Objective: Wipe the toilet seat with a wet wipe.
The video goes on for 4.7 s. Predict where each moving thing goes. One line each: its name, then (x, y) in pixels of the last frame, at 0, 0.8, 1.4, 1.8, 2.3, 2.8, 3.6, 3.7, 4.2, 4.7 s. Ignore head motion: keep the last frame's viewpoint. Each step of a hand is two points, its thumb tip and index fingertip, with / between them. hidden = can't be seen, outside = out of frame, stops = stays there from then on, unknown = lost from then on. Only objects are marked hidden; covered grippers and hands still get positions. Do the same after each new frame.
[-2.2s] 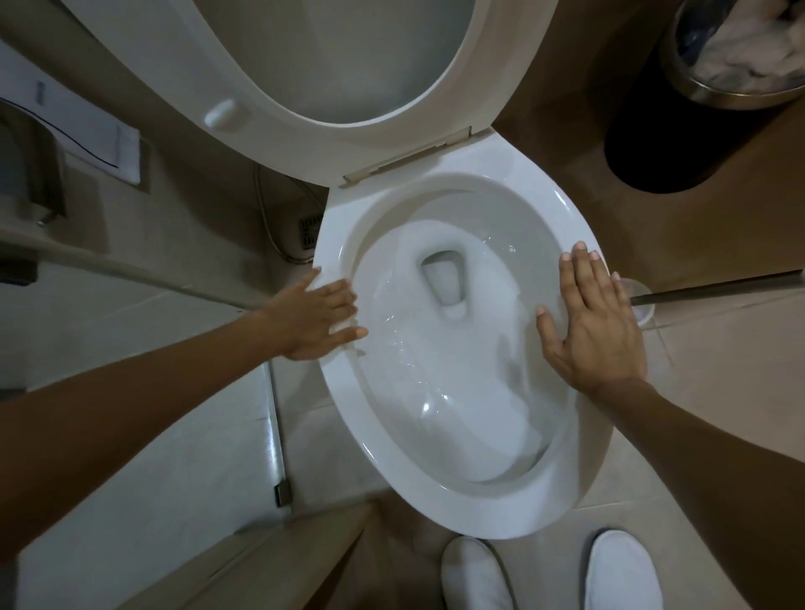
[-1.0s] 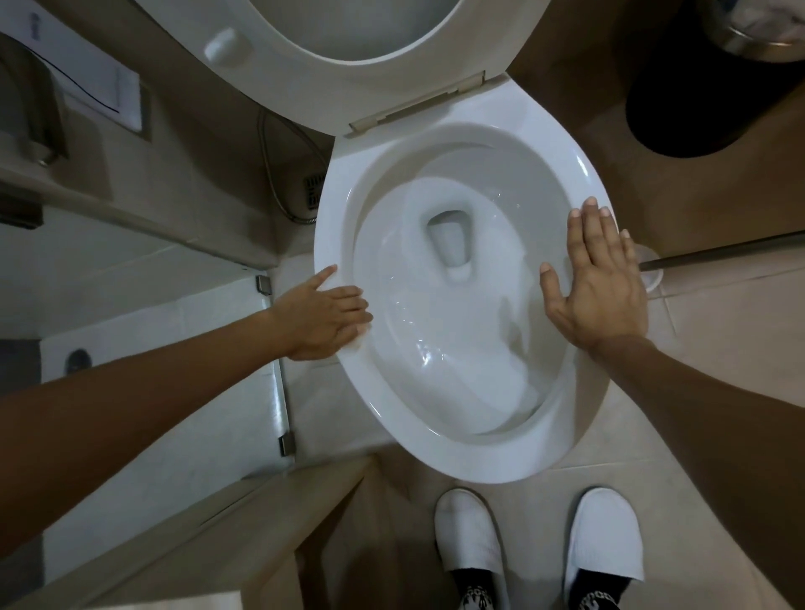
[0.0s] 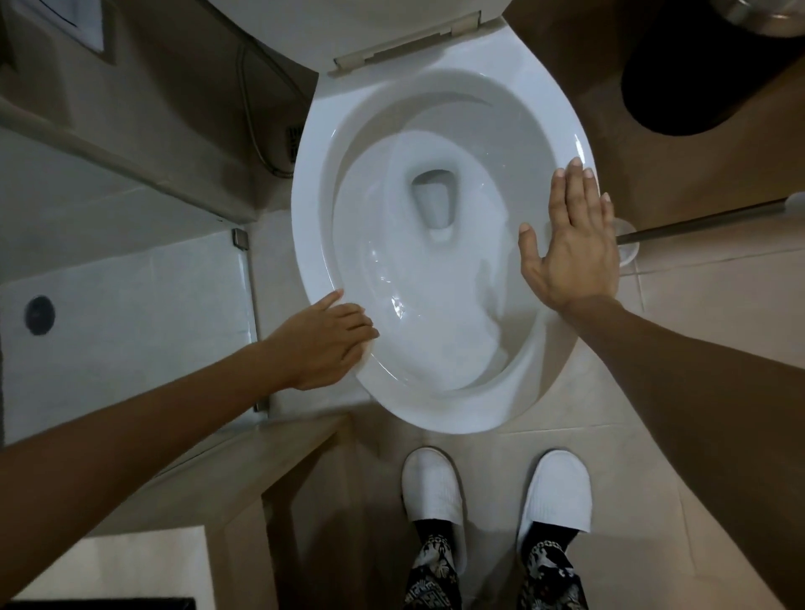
stained wet wipe: (365, 352) (457, 407) (401, 390) (349, 336) (328, 262) (325, 142) (318, 155) (310, 178) (316, 243) (317, 254)
left hand: (362, 345)/(364, 340) (467, 412)/(472, 370) (399, 410)/(414, 361) (344, 365)/(356, 318) (337, 309)/(338, 264) (334, 193)/(329, 147) (334, 209)/(318, 159) (332, 227)/(312, 180) (351, 287)/(310, 243) (317, 277)/(297, 239)

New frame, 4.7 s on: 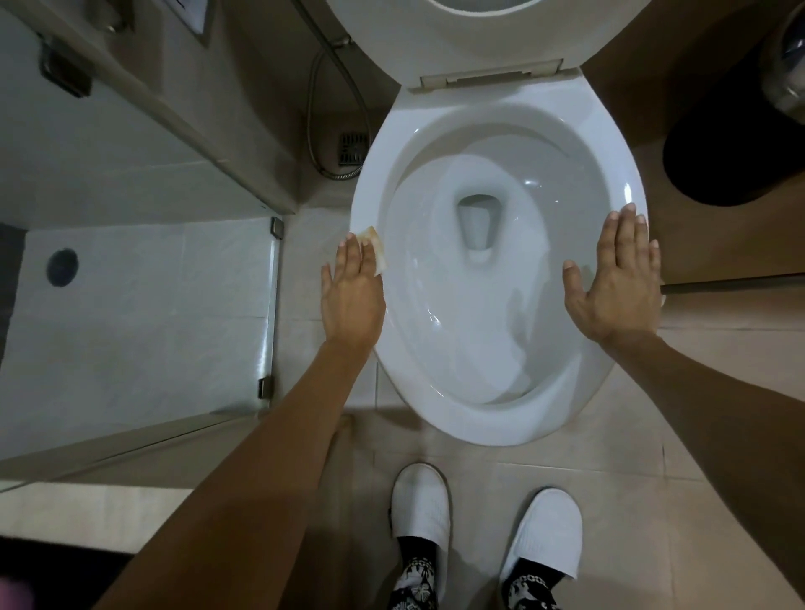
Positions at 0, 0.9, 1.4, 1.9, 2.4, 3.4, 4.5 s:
stained wet wipe: (371, 249) (116, 87) hidden hidden hidden outside (468, 408)
white toilet seat and lid: (484, 31) (484, 31) (484, 31) (484, 31) outside (524, 40) (498, 236)
left hand: (367, 271)/(355, 232) (64, 86)/(87, 17) unknown
right hand: (571, 265)/(616, 218) (683, 137)/(774, 42) unknown

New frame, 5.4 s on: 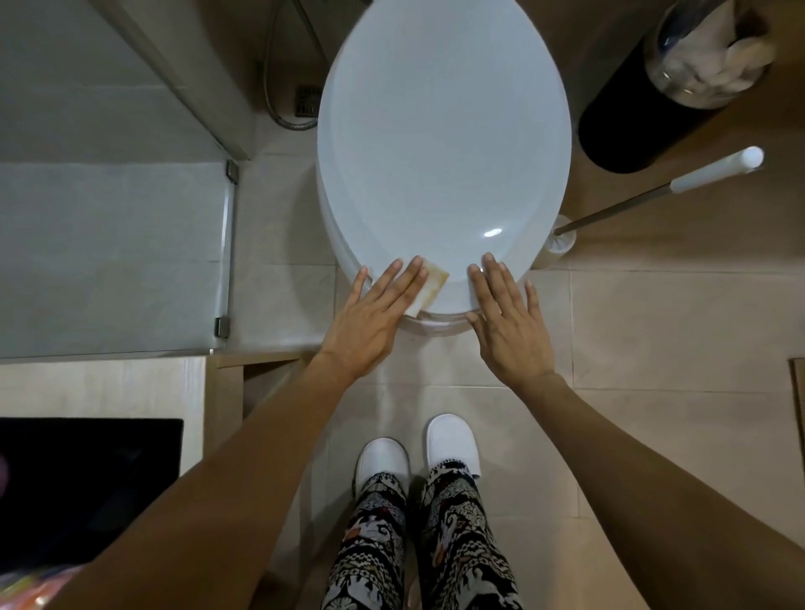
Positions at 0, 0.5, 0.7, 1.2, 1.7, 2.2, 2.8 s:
stained wet wipe: (426, 287) (427, 278) (413, 261) (83, 7) outside outside outside
left hand: (384, 314)/(419, 267) (411, 285)/(417, 242) (385, 260)/(392, 211) outside unknown
right hand: (472, 309)/(479, 265) (484, 296)/(495, 251) (500, 274)/(512, 225) outside unknown

